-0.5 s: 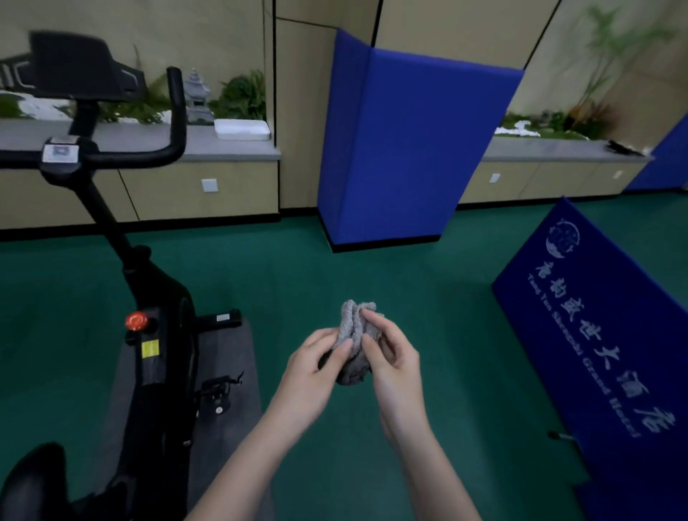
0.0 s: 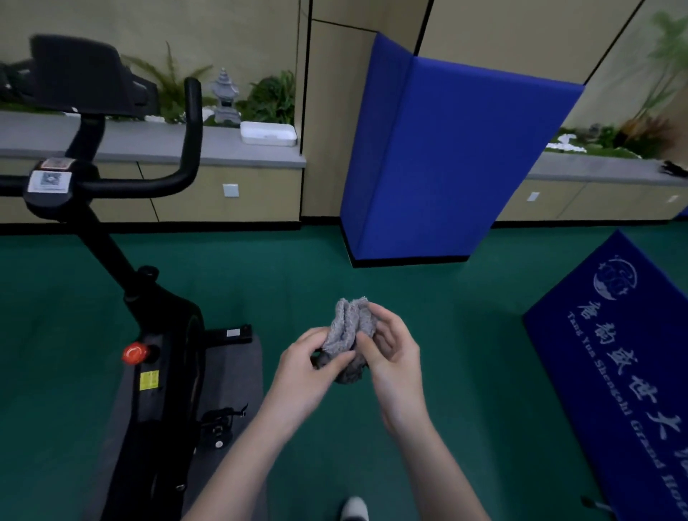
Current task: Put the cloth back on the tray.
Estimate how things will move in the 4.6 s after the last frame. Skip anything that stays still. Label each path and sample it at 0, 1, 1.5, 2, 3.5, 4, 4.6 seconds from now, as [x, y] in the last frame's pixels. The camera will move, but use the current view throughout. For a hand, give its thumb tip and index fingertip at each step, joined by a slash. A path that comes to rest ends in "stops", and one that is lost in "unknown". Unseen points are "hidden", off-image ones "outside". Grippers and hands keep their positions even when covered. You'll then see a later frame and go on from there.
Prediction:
gray cloth: [348, 338] [367, 166] [325, 104] [311, 80] [254, 61] [261, 80] [267, 127]
left hand: [354, 352]/[355, 335] [344, 162]/[351, 171] [309, 110]/[317, 118] [295, 85]/[296, 97] [247, 62]/[247, 67] [256, 84]/[255, 85] [265, 131]/[263, 124]
right hand: [358, 337]/[362, 306] [363, 173]/[356, 179] [328, 110]/[326, 120] [313, 89]/[314, 97] [261, 77]/[259, 80] [271, 89]/[270, 87] [274, 129]/[272, 128]

